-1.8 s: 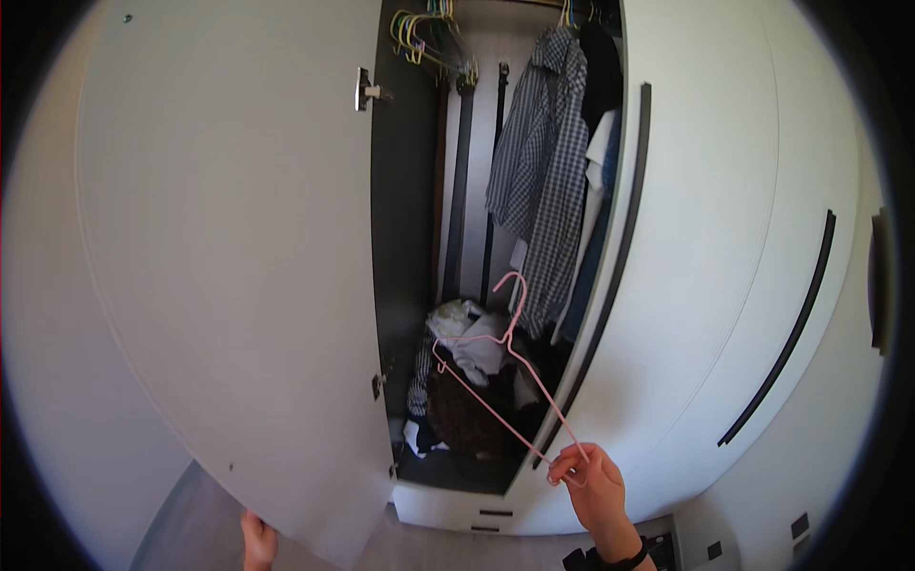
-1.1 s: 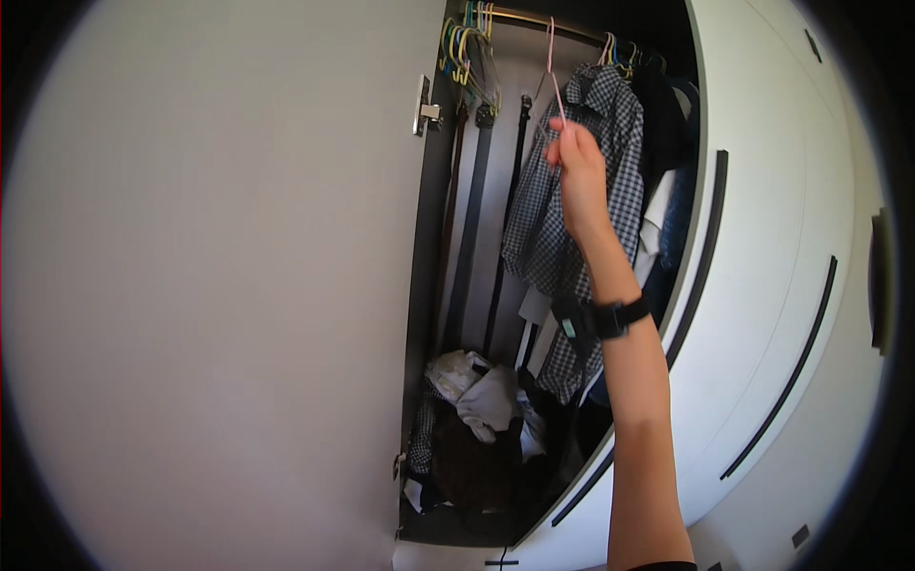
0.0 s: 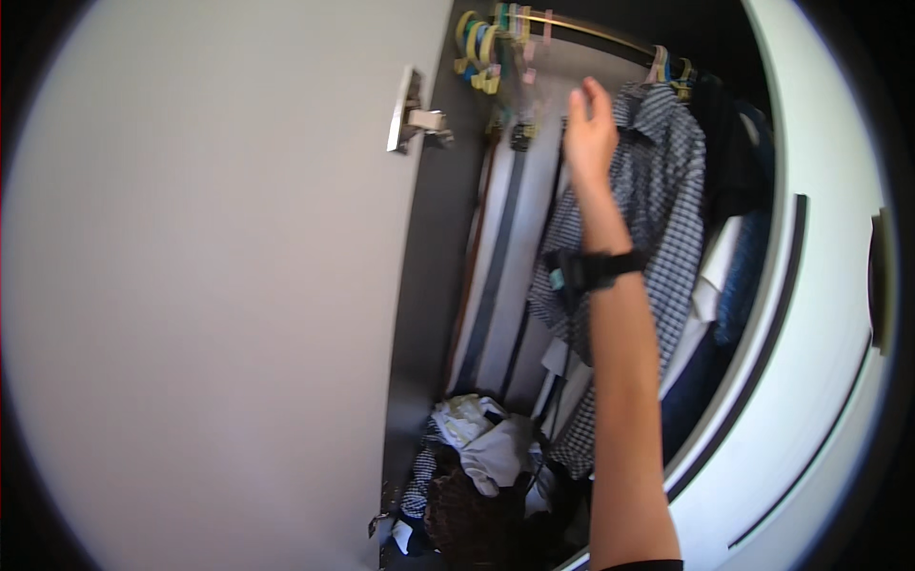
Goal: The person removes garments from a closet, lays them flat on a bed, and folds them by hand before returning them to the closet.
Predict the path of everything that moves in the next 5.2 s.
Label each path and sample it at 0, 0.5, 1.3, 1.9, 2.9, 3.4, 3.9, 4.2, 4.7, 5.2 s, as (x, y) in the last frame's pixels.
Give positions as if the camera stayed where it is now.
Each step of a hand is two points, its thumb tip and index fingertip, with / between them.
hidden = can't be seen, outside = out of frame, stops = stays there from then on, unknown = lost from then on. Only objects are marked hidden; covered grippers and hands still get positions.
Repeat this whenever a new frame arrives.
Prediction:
pile of mixed clothes: (472, 464) (472, 464) (472, 464) (472, 464) (475, 474) (469, 479) (487, 501) (488, 526) (481, 558) outside
off-white sweatpants: (496, 451) (496, 451) (496, 451) (496, 451) (500, 453) (501, 474) (534, 504) (545, 518) (523, 552) outside
left hand: outside outside outside (489, 568)/(488, 531) (477, 446)/(469, 422) (473, 477)/(462, 471) (493, 558)/(487, 546) outside outside unknown
right hand: (571, 92)/(586, 82) (599, 475)/(614, 454) outside/(612, 545) outside outside (502, 532)/(486, 540) (525, 509)/(504, 499) (529, 525)/(502, 516) unknown

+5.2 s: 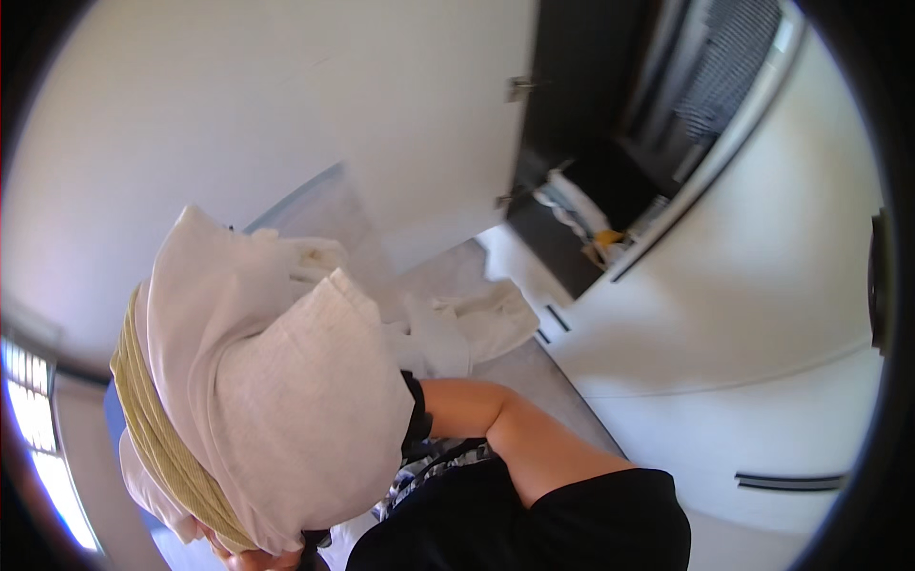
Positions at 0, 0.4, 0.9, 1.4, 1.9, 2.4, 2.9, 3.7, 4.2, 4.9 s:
pile of mixed clothes: (257, 393) (208, 495) (287, 552) outside stops
off-white sweatpants: (307, 407) (203, 492) (260, 530) (274, 485) (318, 487) (318, 487) (318, 487) (318, 487) (322, 559) outside
left hand: (248, 511)/(212, 513) outside (274, 570)/outside (309, 529)/(300, 522) (284, 493)/(278, 484) (274, 511)/(267, 502) (332, 569)/(326, 568) (366, 517)/(362, 514) (359, 517)/(357, 517) outside

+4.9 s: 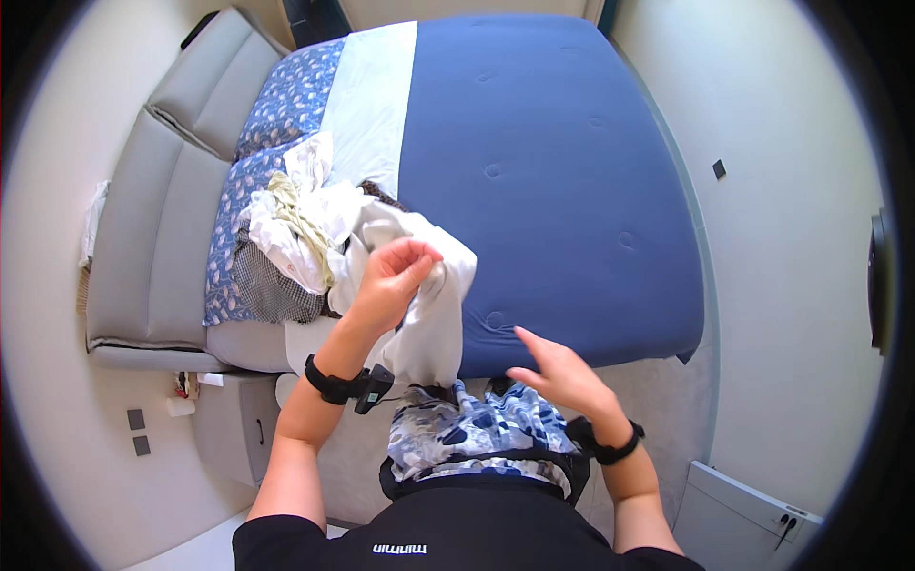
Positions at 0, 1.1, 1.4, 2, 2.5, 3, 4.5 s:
off-white sweatpants: (422, 285) (595, 261) (537, 254) (487, 183) (537, 273) (506, 281) (519, 275)
left hand: (432, 253)/(440, 252) (569, 213)/(572, 239) (538, 164)/(551, 183) (370, 74)/(391, 60) (527, 280)/(533, 218) (491, 276)/(489, 249) (386, 322)/(387, 313)
right hand: (516, 371)/(524, 325) (632, 231)/(638, 212) (564, 281)/(568, 281) (577, 235)/(577, 231) (540, 253)/(542, 239) (566, 318)/(547, 290) (551, 221)/(544, 210)

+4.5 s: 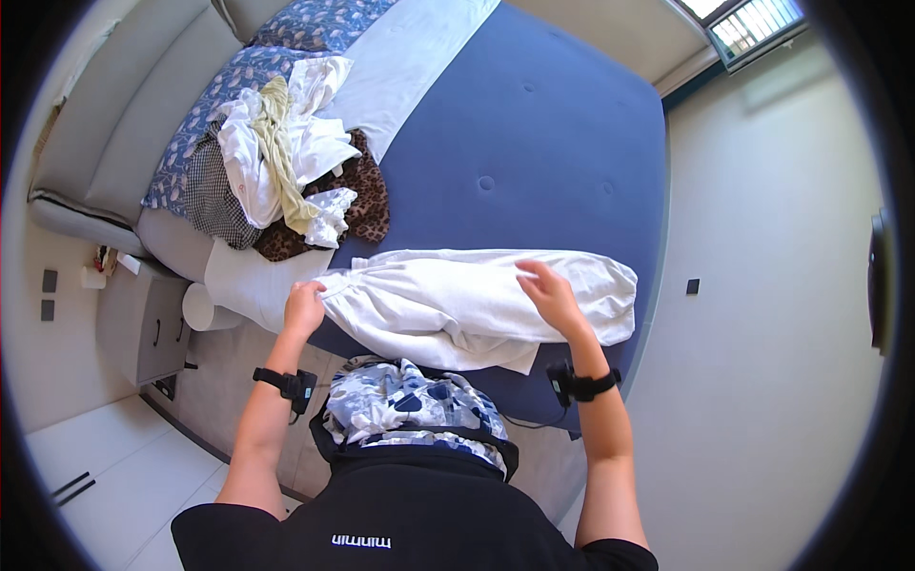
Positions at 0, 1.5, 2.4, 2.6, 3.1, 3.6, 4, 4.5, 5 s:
off-white sweatpants: (465, 303) (465, 280) (463, 250) (461, 247) (452, 272) (461, 261) (461, 261) (458, 266) (471, 251)
left hand: (319, 289)/(323, 280) (376, 210)/(373, 205) (372, 238)/(371, 236) (376, 237)/(368, 229) (323, 306)/(316, 296) (365, 282)/(366, 275) (382, 279)/(383, 267) (442, 286)/(437, 276) (437, 294)/(435, 282)
right hand: (521, 277)/(520, 262) (531, 349)/(530, 336) (518, 357)/(519, 347) (514, 351)/(515, 339) (525, 365)/(529, 355) (539, 364)/(536, 363) (512, 341)/(509, 341) (488, 328)/(490, 327) (420, 346)/(404, 331)

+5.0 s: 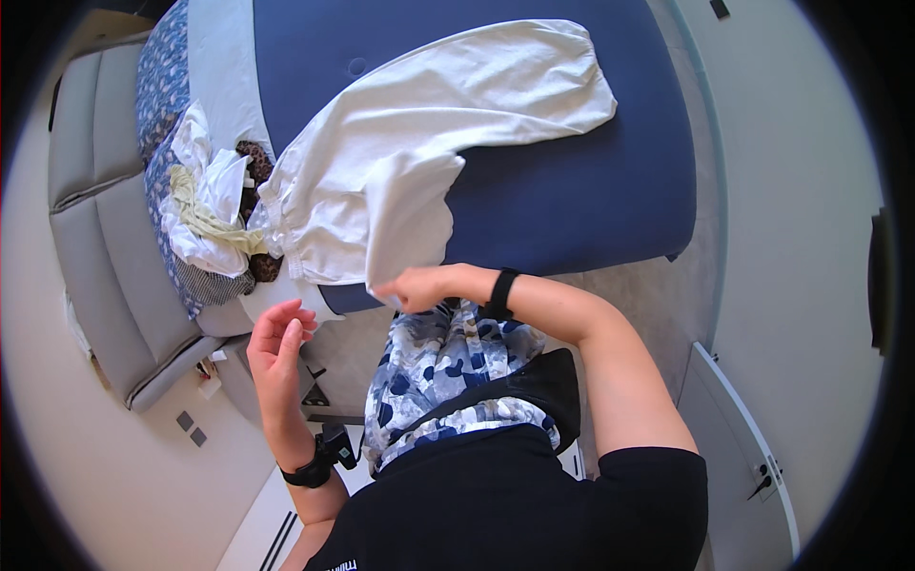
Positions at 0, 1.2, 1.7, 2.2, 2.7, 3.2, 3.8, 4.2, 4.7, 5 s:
off-white sweatpants: (407, 150) (402, 148) (438, 162) (438, 162) (438, 162) (438, 162) (441, 159) (425, 144) (429, 148) (432, 163)
left hand: (295, 318)/(295, 297) (313, 351)/(308, 332) (316, 330)/(315, 311) (410, 411)/(404, 405) (417, 392)/(414, 382) (375, 326)/(370, 316) (420, 292)/(415, 282) (429, 282)/(423, 274) (434, 289)/(430, 278) (429, 294)/(424, 284)
right hand: (408, 301)/(388, 290) (432, 233)/(428, 213) (658, 222)/(662, 212) (501, 388)/(501, 369) (523, 404)/(531, 391) (571, 275)/(574, 274) (592, 122)/(614, 110) (598, 64)/(600, 58) (619, 186)/(638, 180) (599, 232)/(610, 228)

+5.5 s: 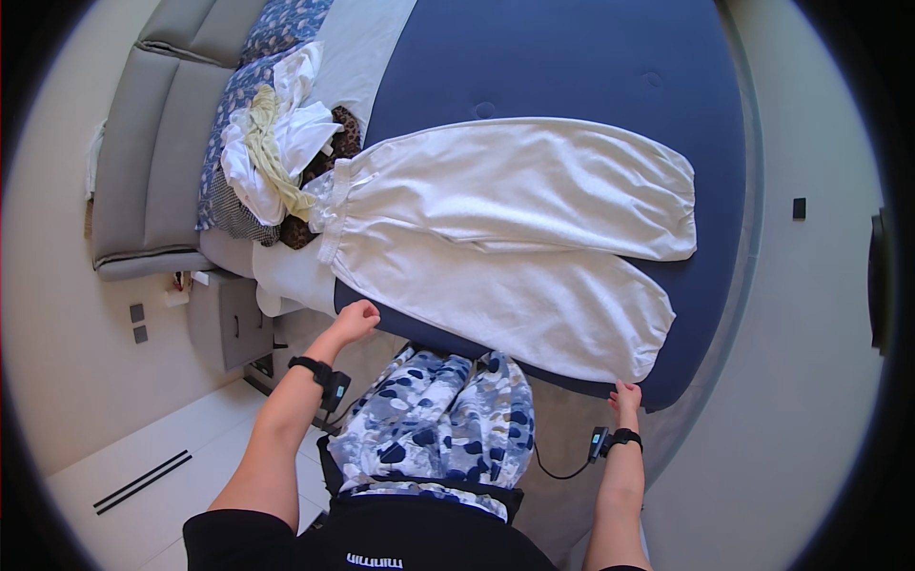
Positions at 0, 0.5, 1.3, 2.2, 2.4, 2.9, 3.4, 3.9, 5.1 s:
off-white sweatpants: (508, 240) (499, 234) (499, 231) (500, 232) (494, 232) (496, 230) (507, 235) (477, 265) (499, 211)
left hand: (378, 317)/(376, 313) (361, 275)/(356, 267) (342, 194)/(346, 198) (373, 193)/(373, 186) (373, 196)/(372, 188) (365, 274)/(357, 266) (345, 249)/(351, 246) (307, 281)/(312, 276) (346, 238)/(355, 235)
right hand: (616, 376)/(623, 380) (568, 363)/(569, 366) (546, 354)/(548, 353) (547, 355)/(548, 356) (547, 356)/(547, 356) (569, 358)/(569, 355) (639, 364)/(644, 356) (681, 430)/(678, 417) (640, 258)/(637, 260)

